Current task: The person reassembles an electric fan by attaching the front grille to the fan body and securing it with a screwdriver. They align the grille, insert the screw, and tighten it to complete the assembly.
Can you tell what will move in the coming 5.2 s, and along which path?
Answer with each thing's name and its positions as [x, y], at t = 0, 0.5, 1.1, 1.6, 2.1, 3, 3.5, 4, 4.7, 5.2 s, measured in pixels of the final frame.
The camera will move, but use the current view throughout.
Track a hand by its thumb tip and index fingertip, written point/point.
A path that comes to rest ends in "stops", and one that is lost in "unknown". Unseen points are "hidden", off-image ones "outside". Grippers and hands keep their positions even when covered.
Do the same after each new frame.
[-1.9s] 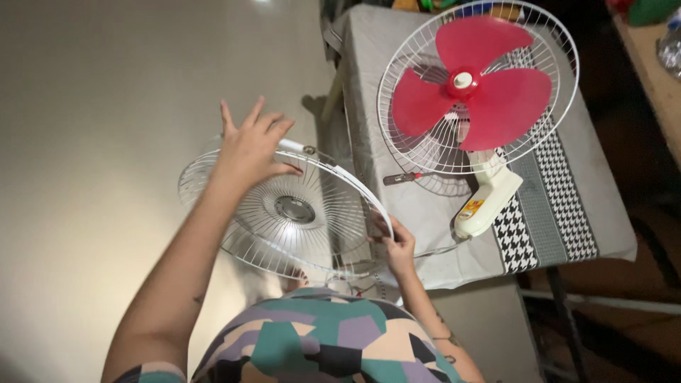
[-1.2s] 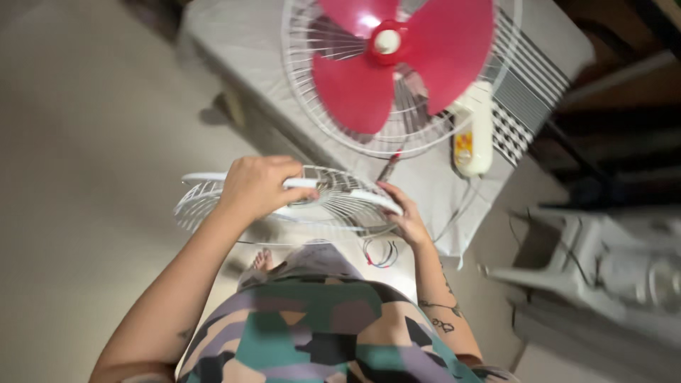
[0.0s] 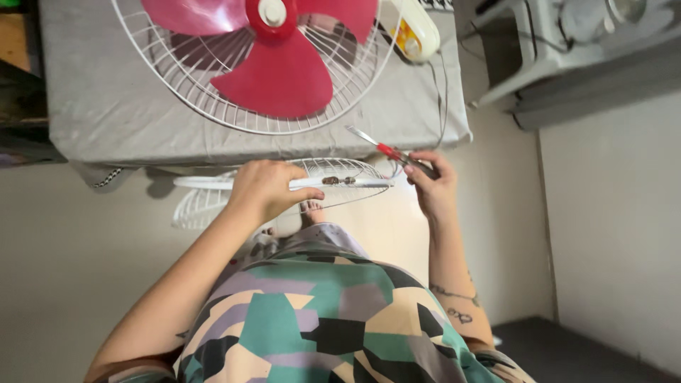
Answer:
white wire front fan grille: [287, 197] [268, 226] [280, 218] [290, 198] [312, 208] [439, 245] [501, 186] [537, 94] outside outside
white plastic grille retaining ring: [285, 185] [267, 212] [283, 204] [289, 187] [320, 202] [485, 241] [581, 201] [594, 97] outside outside
screwdriver with red and brown handle: [393, 153] [362, 135] [341, 185] [356, 186] [420, 194] [544, 277] [629, 228] [618, 104] outside outside
left hand: [321, 197]/[304, 190] [313, 220]/[298, 198] [315, 210]/[307, 189] [322, 189]/[318, 169] [259, 167]/[222, 147] [410, 202]/[420, 197] [481, 182]/[482, 178] [537, 83]/[530, 88] outside outside
right hand: [405, 168]/[413, 153] [368, 84]/[343, 71] [339, 216]/[337, 186] [347, 193]/[346, 179] [400, 200]/[401, 191] [516, 275]/[526, 271] [610, 216]/[614, 217] [597, 95]/[604, 103] outside outside

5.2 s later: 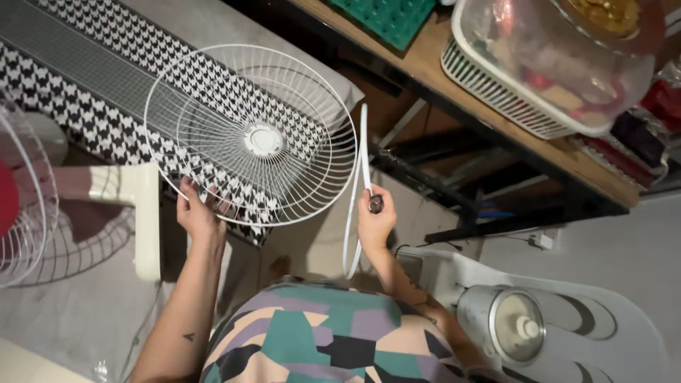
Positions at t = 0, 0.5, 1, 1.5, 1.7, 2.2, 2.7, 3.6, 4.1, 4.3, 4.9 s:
white wire front fan grille: [256, 137] [256, 119] stops
white plastic grille retaining ring: [358, 191] [352, 166] [325, 193] [227, 354] outside outside outside outside outside outside outside
screwdriver with red and brown handle: [376, 204] [371, 173] [330, 210] [300, 247] [242, 309] [206, 374] outside outside outside outside outside
left hand: [184, 187]/[190, 181] [193, 169]/[196, 172] [319, 226]/[308, 213] [226, 358]/[222, 359] outside outside outside outside outside outside outside
right hand: [365, 191]/[369, 187] [357, 163]/[361, 158] [325, 200]/[321, 190] [320, 216]/[314, 214] [269, 291]/[265, 281] [226, 370]/[208, 358] outside [221, 379]/[190, 378] [225, 379]/[199, 373] [225, 378]/[200, 376] [229, 376]/[204, 370]

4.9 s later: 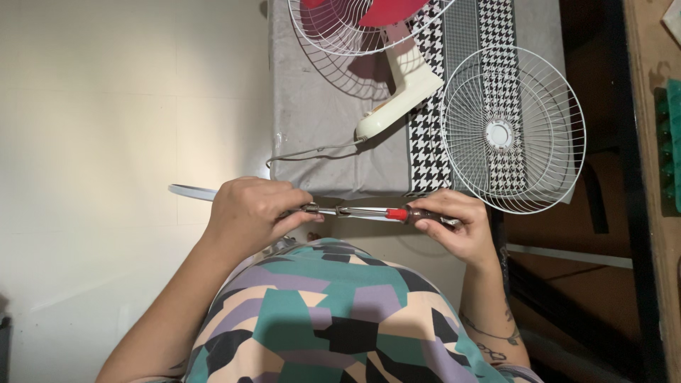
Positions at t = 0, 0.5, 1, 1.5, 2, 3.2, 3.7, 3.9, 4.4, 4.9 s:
white plastic grille retaining ring: [303, 205] [292, 206] [293, 214] [288, 206] [287, 212] [300, 203] [297, 203] [296, 204] [297, 204] [291, 200]
right hand: [418, 224]/[415, 204] [419, 229]/[413, 209] [408, 232]/[414, 210] [392, 238]/[396, 214] [399, 224]/[413, 201] [405, 218]/[391, 198] [396, 227]/[393, 206] [400, 219]/[390, 199] [399, 226]/[390, 205] [386, 229]/[386, 202]

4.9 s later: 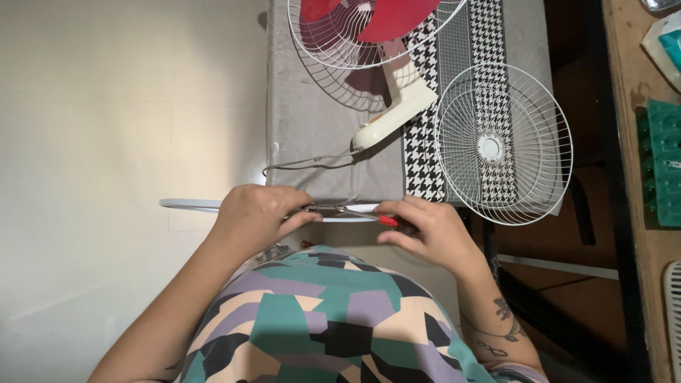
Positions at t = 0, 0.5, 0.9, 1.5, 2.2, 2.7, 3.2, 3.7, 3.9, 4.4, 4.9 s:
white plastic grille retaining ring: [291, 209] [287, 208] [287, 208] [291, 210] [294, 211] [295, 207] [295, 209] [300, 212] [306, 212] [317, 206] [319, 196]
screwdriver with red and brown handle: [389, 221] [387, 214] [389, 211] [387, 214] [387, 205] [391, 213] [391, 217] [387, 216] [382, 214] [390, 210] [416, 190]
left hand: [318, 220]/[301, 208] [315, 218]/[298, 207] [317, 219]/[300, 208] [315, 218]/[300, 206] [318, 218]/[300, 206] [320, 219]/[303, 207] [319, 219]/[301, 208] [325, 221]/[310, 211] [332, 218]/[316, 205] [337, 212]/[322, 198] [346, 212]/[334, 203]
right hand: [383, 238]/[384, 213] [389, 229]/[387, 205] [401, 221]/[390, 194] [389, 227]/[380, 201] [391, 217]/[385, 197] [391, 222]/[390, 208] [381, 233]/[388, 211] [369, 227]/[361, 204] [373, 218]/[364, 204] [366, 220]/[374, 205] [411, 192]/[413, 176]

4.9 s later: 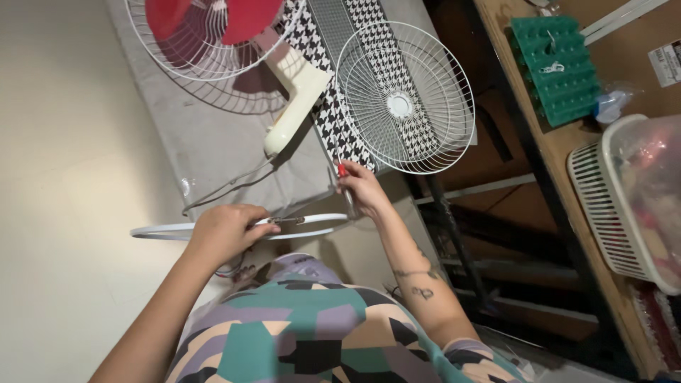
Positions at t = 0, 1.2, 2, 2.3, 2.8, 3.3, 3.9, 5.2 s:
white wire front fan grille: [402, 101] [402, 101] [407, 98] [407, 100] [416, 114] [418, 197] [338, 323] outside
white plastic grille retaining ring: [243, 227] [134, 211] [306, 200] [318, 203] [343, 221] [345, 270] outside outside
screwdriver with red and brown handle: [343, 176] [228, 151] [211, 133] stops
left hand: [277, 231]/[263, 226] [184, 212]/[171, 205] [341, 204]/[328, 201] [361, 205]/[346, 205] [387, 211]/[371, 212] [385, 299]/[368, 278] outside outside
right hand: [340, 179]/[336, 162] [221, 146]/[229, 144] [360, 153]/[364, 139] [363, 156]/[361, 149] [382, 160]/[379, 161] [398, 237]/[389, 241] [362, 359]/[354, 368] outside

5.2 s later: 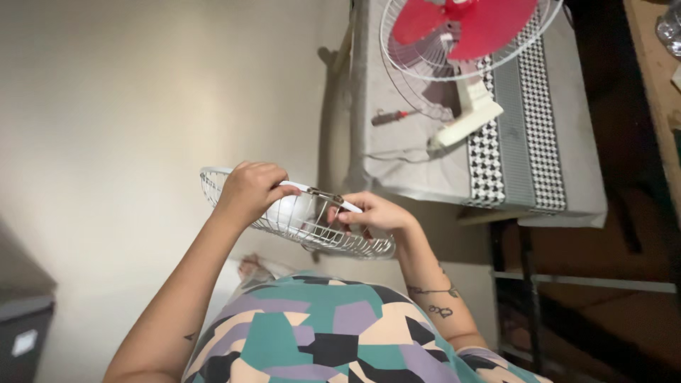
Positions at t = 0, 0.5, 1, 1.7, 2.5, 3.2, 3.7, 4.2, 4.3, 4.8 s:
white wire front fan grille: [296, 218] [214, 15] outside outside outside outside outside outside outside outside
white plastic grille retaining ring: [298, 197] [245, 72] outside outside outside outside outside outside outside outside
left hand: [300, 190]/[280, 185] [269, 77]/[253, 71] outside outside outside outside outside outside outside outside
right hand: [337, 219]/[331, 221] [314, 105]/[314, 105] [332, 19]/[336, 21] outside [431, 77]/[422, 74] [427, 103]/[410, 100] [429, 92]/[409, 90] [433, 101]/[414, 97] [435, 99]/[414, 97] [467, 75]/[441, 78]

